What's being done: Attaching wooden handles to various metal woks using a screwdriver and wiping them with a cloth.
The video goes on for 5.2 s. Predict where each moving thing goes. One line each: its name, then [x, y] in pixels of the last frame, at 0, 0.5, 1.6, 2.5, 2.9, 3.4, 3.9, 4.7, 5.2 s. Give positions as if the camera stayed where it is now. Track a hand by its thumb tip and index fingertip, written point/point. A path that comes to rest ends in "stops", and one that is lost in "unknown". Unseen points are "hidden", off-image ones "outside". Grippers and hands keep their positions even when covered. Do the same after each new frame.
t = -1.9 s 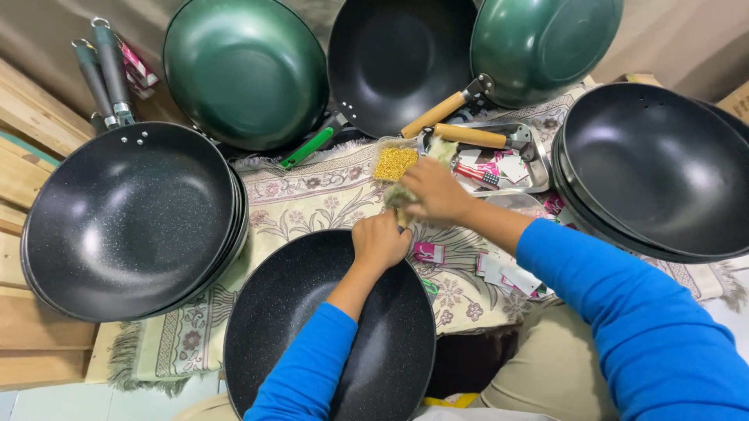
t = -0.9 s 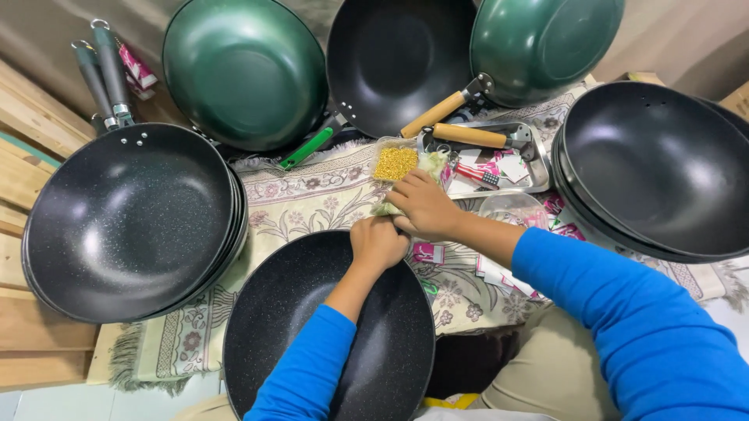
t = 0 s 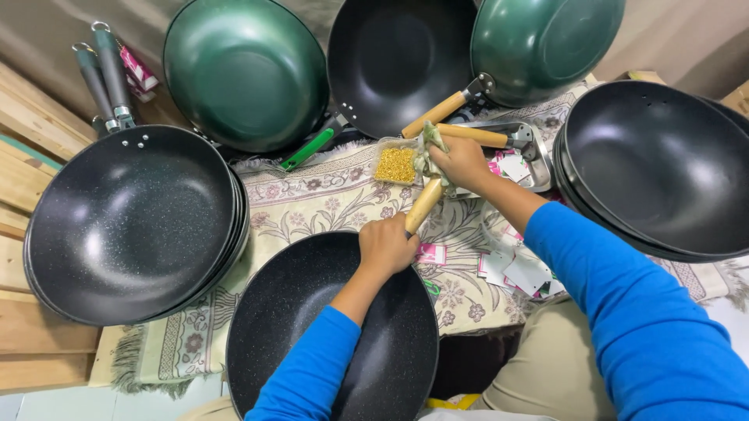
speckled wok with green exterior and wooden handle: [332, 334] [334, 334] [333, 334] [366, 275] [366, 264] [381, 240] [384, 243] [377, 243] [376, 242]
pale green patterned wiping cloth: [431, 152] [406, 195] [397, 209] [443, 169] [433, 196] [447, 185] [399, 189] [355, 173] [351, 287]
left hand: [414, 237]/[401, 229] [410, 238]/[397, 239] [408, 236]/[399, 236] [358, 212]/[345, 175] [319, 209]/[327, 171] [314, 197]/[313, 173] [309, 200]/[309, 185] [303, 180]/[306, 187] [299, 196]/[297, 184]
right hand: [430, 152]/[437, 158] [391, 209]/[404, 199] [399, 217]/[395, 198] [459, 162]/[443, 145] [445, 182]/[425, 173] [468, 172]/[447, 162] [413, 170]/[395, 157] [329, 196]/[333, 154] [350, 310]/[330, 303]

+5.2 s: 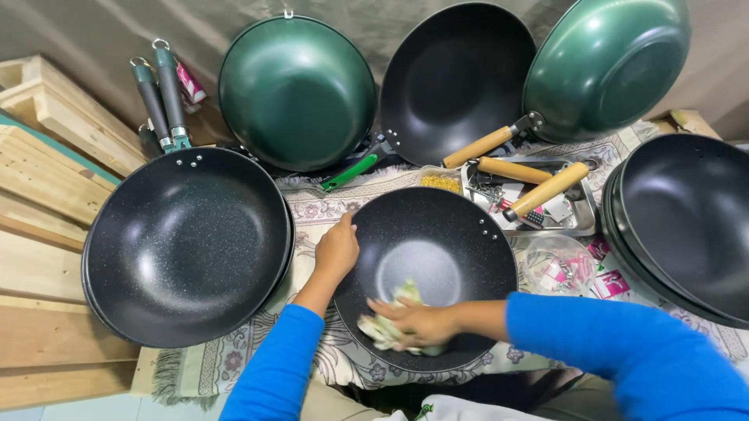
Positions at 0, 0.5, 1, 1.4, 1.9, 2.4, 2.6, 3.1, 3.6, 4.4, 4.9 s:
pale green patterned wiping cloth: [398, 322] [423, 221] [376, 293] [405, 274] [384, 244] [443, 334] [455, 279] [374, 264] [465, 322] [383, 295] [479, 270]
left hand: [352, 228]/[349, 216] [357, 222]/[351, 219] [356, 221]/[351, 221] [355, 223]/[349, 221] [358, 219]/[349, 221] [352, 227]/[349, 223] [355, 226]/[348, 221] [364, 223]/[350, 222] stops
right hand: [398, 345]/[376, 335] [423, 265]/[399, 222] [372, 314]/[349, 277] [418, 278]/[409, 274] [379, 233]/[373, 228] [457, 334]/[439, 333] [459, 271]/[452, 270] [373, 310]/[352, 265] [473, 327]/[452, 319] [390, 340]/[356, 313] [480, 272]/[460, 266]

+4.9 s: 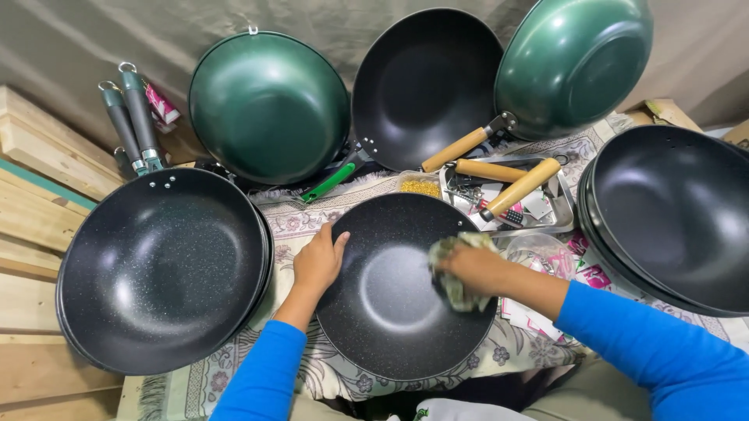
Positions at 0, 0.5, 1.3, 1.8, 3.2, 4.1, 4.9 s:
speckled wok with green exterior and wooden handle: [404, 285] [406, 283] [402, 282] [396, 283] [366, 258] [355, 254] [367, 234]
pale green patterned wiping cloth: [460, 271] [459, 317] [518, 188] [528, 192] [413, 184] [370, 190] [360, 262]
left hand: [344, 232]/[330, 228] [338, 238]/[330, 227] [338, 236]/[331, 216] [510, 338]/[468, 269] [338, 227]/[346, 206] [318, 215]/[331, 193] [313, 205]/[330, 191]
right hand: [462, 273]/[442, 268] [452, 357]/[457, 333] [531, 193]/[514, 181] [543, 201]/[526, 178] [392, 208]/[418, 146] [375, 164]/[368, 128] [318, 290]/[303, 251]

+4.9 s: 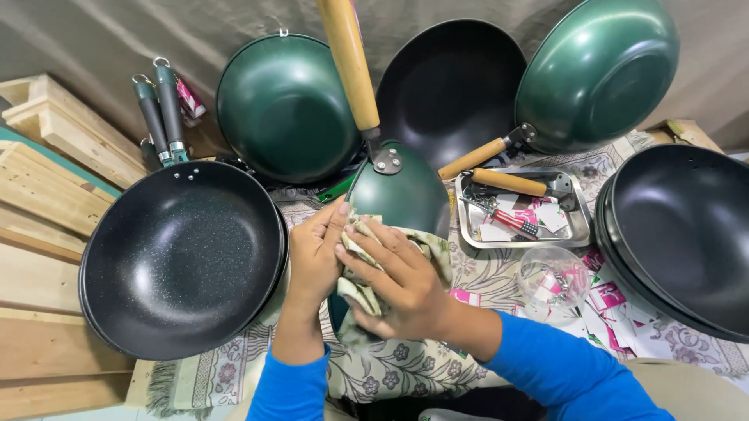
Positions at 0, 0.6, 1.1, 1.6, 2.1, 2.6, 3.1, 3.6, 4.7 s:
speckled wok with green exterior and wooden handle: [392, 240] [375, 256] [376, 256] [394, 248] [385, 246] [377, 251] [375, 250] [370, 243] [358, 249]
pale green patterned wiping cloth: [386, 267] [404, 215] [395, 218] [460, 169] [424, 147] [409, 158] [414, 179] [367, 263] [372, 252]
left hand: [342, 209]/[357, 196] [346, 207]/[358, 189] [338, 210]/[351, 195] [363, 228]/[375, 211] [363, 228]/[365, 216] [341, 212]/[356, 194] [331, 205]/[344, 186] [321, 207]/[329, 183] [316, 205]/[321, 181]
right hand: [343, 292]/[332, 253] [400, 194]/[397, 165] [388, 208]/[387, 173] [433, 142]/[433, 159] [386, 127]/[398, 147] [383, 135]/[380, 140] [390, 156]/[390, 159] [336, 292]/[323, 257] [347, 259]/[341, 213]

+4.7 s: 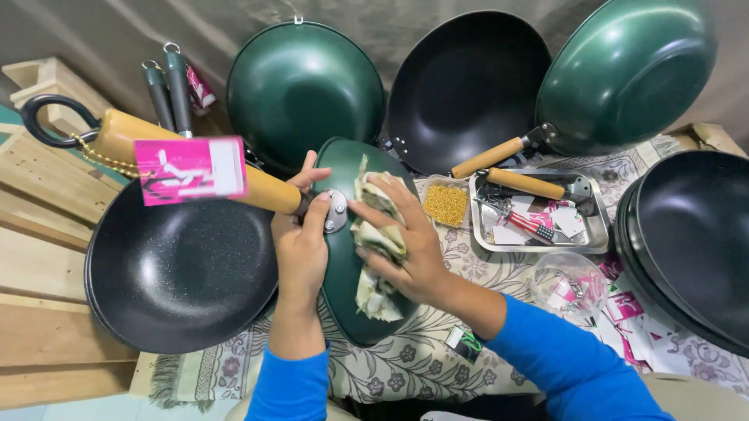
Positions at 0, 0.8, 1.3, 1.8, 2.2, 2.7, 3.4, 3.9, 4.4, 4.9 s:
speckled wok with green exterior and wooden handle: [365, 242] [369, 236] [375, 241] [369, 241] [362, 240] [367, 243] [392, 226] [393, 218] [401, 207] [276, 188]
pale green patterned wiping cloth: [379, 246] [373, 296] [400, 169] [441, 265] [428, 268] [444, 277] [466, 248] [460, 283] [454, 246] [454, 246]
left hand: [324, 196]/[330, 172] [322, 201]/[327, 174] [327, 196]/[335, 170] [319, 198]/[321, 185] [313, 200]/[315, 194] [312, 201]/[313, 197] [354, 192]/[338, 177] [341, 187]/[308, 166] [294, 182]/[292, 173] [199, 226]/[158, 176]
right hand: [354, 251]/[349, 204] [349, 321]/[342, 311] [384, 163]/[382, 148] [433, 242]/[434, 221] [419, 265]/[419, 218] [437, 308]/[429, 268] [433, 290]/[454, 214] [461, 254]/[462, 221] [480, 229]/[479, 226] [407, 198]/[407, 187]

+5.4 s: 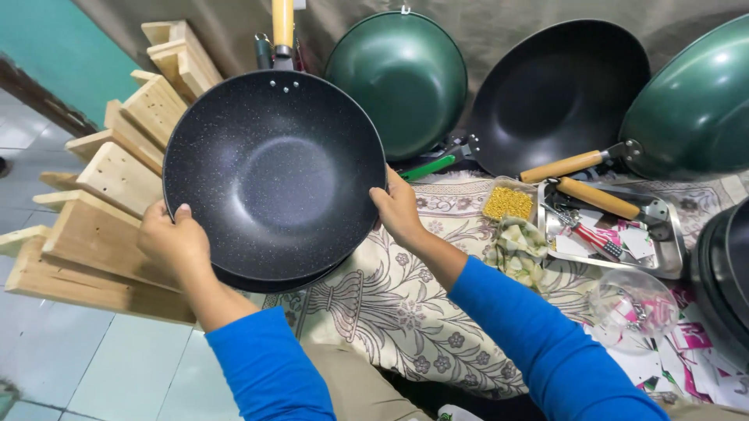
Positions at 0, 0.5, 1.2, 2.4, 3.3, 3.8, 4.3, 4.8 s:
speckled wok with green exterior and wooden handle: [275, 175] [266, 192] [276, 195] [284, 197] stops
black wok without a handle: [740, 269] [740, 269] [740, 269] outside outside outside [557, 275] [516, 290]
left hand: [179, 211]/[172, 202] [177, 213]/[167, 208] [201, 208]/[178, 204] [738, 278]/[701, 274] outside [667, 228]/[659, 229] [430, 222]/[417, 225] [404, 247]/[397, 245]
right hand: [375, 196]/[367, 161] [354, 197]/[358, 165] [350, 235]/[370, 193] outside outside outside [627, 260]/[631, 235] [588, 276]/[588, 253]

